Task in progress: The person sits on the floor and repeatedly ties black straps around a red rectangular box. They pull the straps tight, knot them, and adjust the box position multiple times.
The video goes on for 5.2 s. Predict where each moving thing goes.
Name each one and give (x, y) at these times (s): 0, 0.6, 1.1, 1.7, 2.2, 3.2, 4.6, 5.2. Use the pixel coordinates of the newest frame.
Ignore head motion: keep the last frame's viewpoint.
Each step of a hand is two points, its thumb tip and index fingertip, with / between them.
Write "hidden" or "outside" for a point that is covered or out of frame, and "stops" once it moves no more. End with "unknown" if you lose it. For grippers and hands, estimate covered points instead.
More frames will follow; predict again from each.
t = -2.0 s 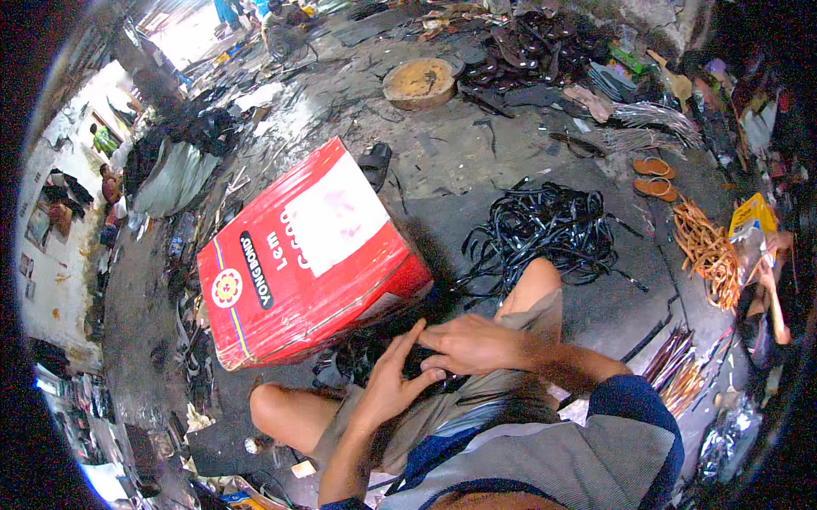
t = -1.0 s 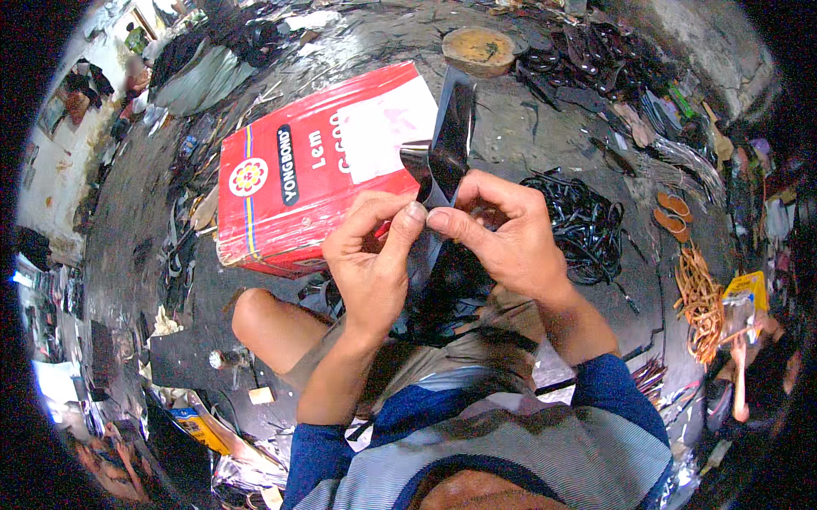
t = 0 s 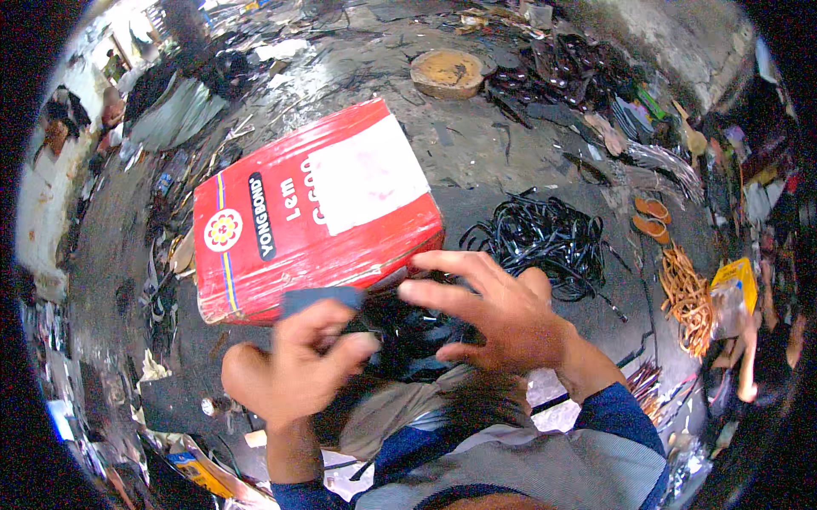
black strap: (325, 301) (283, 235) (268, 223) (256, 227) (265, 228) (293, 215) (424, 232) hidden
left hand: (357, 332)/(347, 327) (178, 317)/(177, 314) (382, 187)/(373, 164) (382, 195)/(376, 188) (377, 186)/(375, 189) (410, 170)/(408, 170) (388, 177)/(392, 172) (395, 193)/(410, 169)
right hand: (443, 344)/(411, 289) (420, 175)/(418, 175) (396, 173)/(390, 161) (404, 187)/(399, 173) (406, 182)/(405, 172) (428, 127)/(427, 151) (455, 257)/(458, 258) (575, 207)/(585, 210)

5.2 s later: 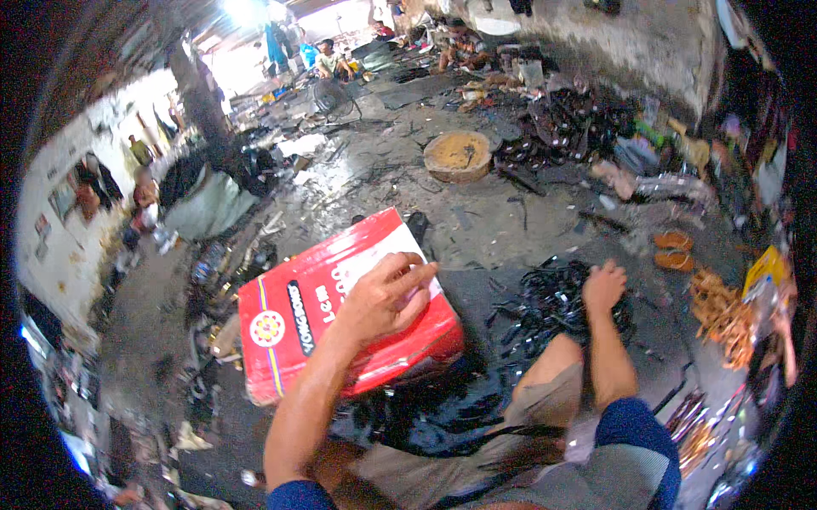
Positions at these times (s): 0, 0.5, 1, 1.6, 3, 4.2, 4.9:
black strap: hidden hidden hidden (463, 386) (301, 334) (310, 327) (313, 322)
left hand: (423, 290)/(434, 268) (461, 432)/(460, 395) (451, 423)/(434, 392) (451, 398)/(455, 395) (196, 377)/(199, 373) (415, 281)/(410, 276) (414, 285)/(409, 275)
right hand: (602, 266)/(612, 266) (457, 446)/(451, 433) (452, 413)/(438, 386) (478, 381)/(483, 375) (395, 306)/(394, 296) (432, 277)/(429, 264) (431, 277)/(427, 264)

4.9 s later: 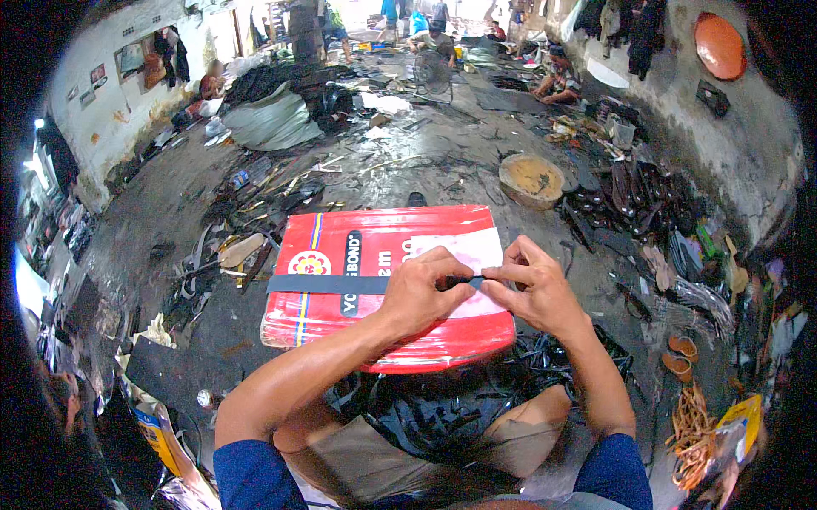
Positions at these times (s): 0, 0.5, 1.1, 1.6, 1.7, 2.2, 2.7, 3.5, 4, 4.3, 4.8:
black strap: (351, 284) (357, 285) (380, 283) (377, 281) (377, 280) (502, 274) (491, 264) (500, 265) (498, 265) (508, 265) (496, 279)
left hand: (469, 289)/(466, 277) (464, 280)/(462, 280) (496, 271)/(494, 268) (492, 271)/(489, 269) (490, 270)/(489, 269) (486, 268)/(485, 268) (480, 266)/(478, 264) (487, 266)/(485, 267) (489, 262)/(490, 262) (496, 262)/(498, 262) (481, 274)/(493, 266)
right hand: (490, 288)/(490, 274) (487, 274)/(491, 262) (512, 263)/(507, 277) (497, 237)/(501, 242) (495, 253)/(494, 258) (490, 366)/(495, 364) (500, 222)/(494, 231) (486, 273)/(477, 282) (486, 285)/(478, 293) (496, 291)/(488, 297) (480, 293)/(474, 301)

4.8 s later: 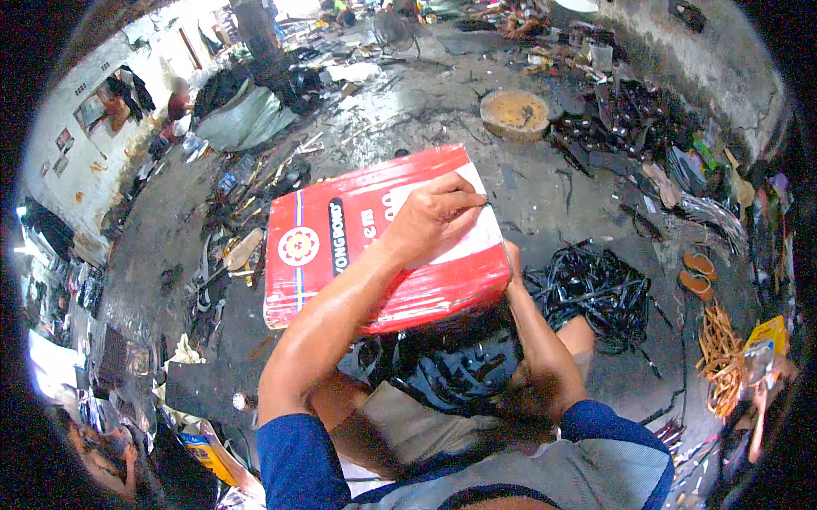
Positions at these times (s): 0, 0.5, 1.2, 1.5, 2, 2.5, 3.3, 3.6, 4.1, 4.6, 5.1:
black strap: hidden hidden hidden (444, 386) (382, 264) (355, 250) (357, 252) (353, 252) (356, 257) (361, 253) (373, 252)
left hand: (473, 212)/(483, 202) (465, 224)/(475, 206) (488, 301)/(502, 264) (470, 390)/(465, 358) (238, 285)/(230, 299) (460, 220)/(453, 192) (463, 229)/(462, 219) (460, 230)/(457, 220) (460, 225)/(460, 223) (464, 218)/(461, 216) (483, 218)/(479, 212)
right hand: (485, 235)/(481, 244) (504, 232)/(501, 241) (448, 392)/(451, 389) (458, 405)/(457, 395) (498, 244)/(501, 242) (470, 211)/(469, 188) (485, 223)/(487, 211) (480, 224)/(478, 211) (481, 215)/(485, 210) (492, 197)/(496, 208) (495, 199)/(500, 214)

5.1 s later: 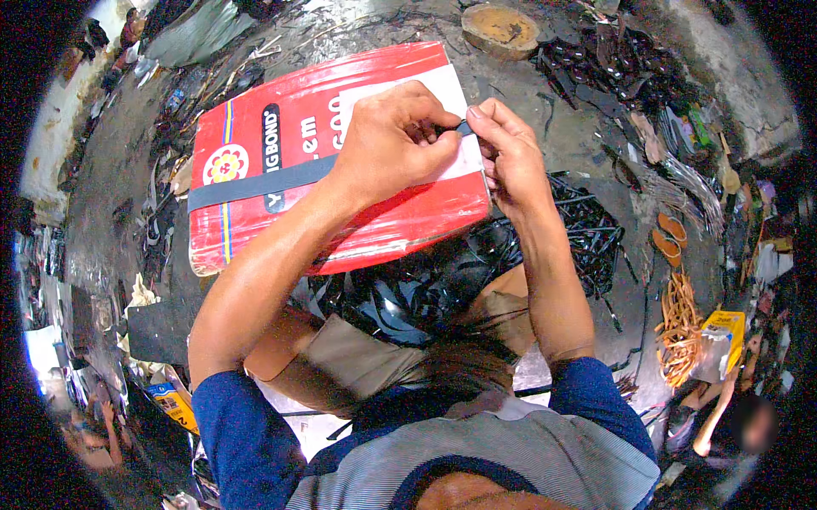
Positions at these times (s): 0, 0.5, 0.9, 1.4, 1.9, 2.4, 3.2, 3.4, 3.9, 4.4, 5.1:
black strap: (309, 172) (310, 170) (310, 172) (309, 171) (326, 167) (470, 160) hidden hidden hidden hidden hidden
black strap: hidden hidden hidden hidden hidden hidden hidden hidden hidden (549, 223) (317, 185)
left hand: (452, 134)/(448, 126) (453, 125)/(448, 125) (456, 124)/(451, 124) (454, 124)/(452, 120) (455, 128)/(455, 125) (458, 138)/(458, 134) (470, 154)/(485, 125) (461, 153)/(475, 125) (463, 342)/(460, 268) (443, 342)/(441, 300) (177, 271)/(187, 284)
right hand: (471, 112)/(474, 131) (469, 108)/(474, 130) (483, 117)/(485, 132) (457, 70)/(476, 85) (458, 154)/(458, 163) (474, 220)/(478, 219) (609, 209)/(617, 212) (465, 251)/(458, 235) (451, 317)/(451, 310) (673, 122)/(669, 122) (498, 106)/(498, 115)

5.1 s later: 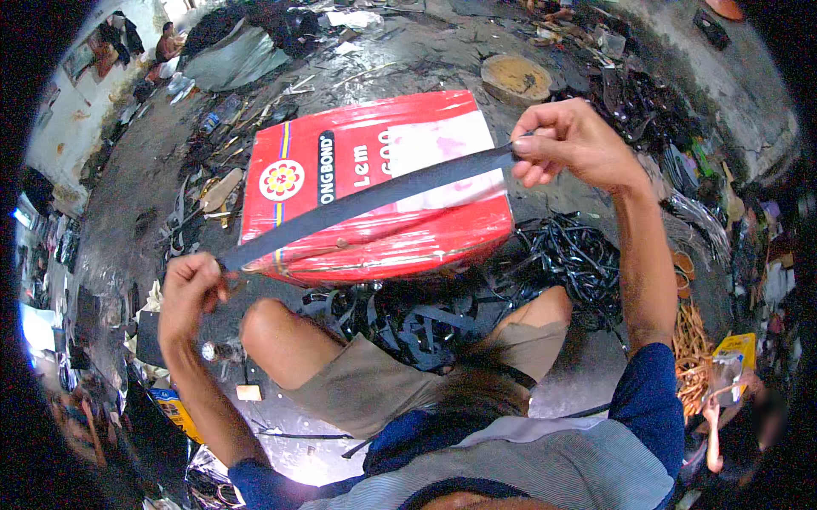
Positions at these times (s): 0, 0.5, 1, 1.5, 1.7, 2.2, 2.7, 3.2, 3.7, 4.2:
black strap: (370, 198) (334, 191) (339, 184) (342, 184) (338, 187) (350, 183) (371, 178) (359, 190) (480, 203) (491, 223)
left hand: (219, 265)/(225, 280) (456, 158)/(446, 129) (458, 169)/(453, 162) (458, 171)/(454, 164) (454, 166)/(447, 164) (473, 155)/(467, 156) (490, 155)/(486, 155) (480, 155)/(481, 157) (481, 157)/(481, 156) (469, 170)/(484, 161)
right hand: (517, 141)/(517, 150) (458, 156)/(464, 143) (477, 169)/(482, 161) (477, 166)/(477, 155) (473, 163)/(477, 158) (482, 145)/(493, 161) (519, 114)/(503, 142) (489, 171)/(489, 179) (489, 246)/(491, 251) (500, 256)/(504, 257)

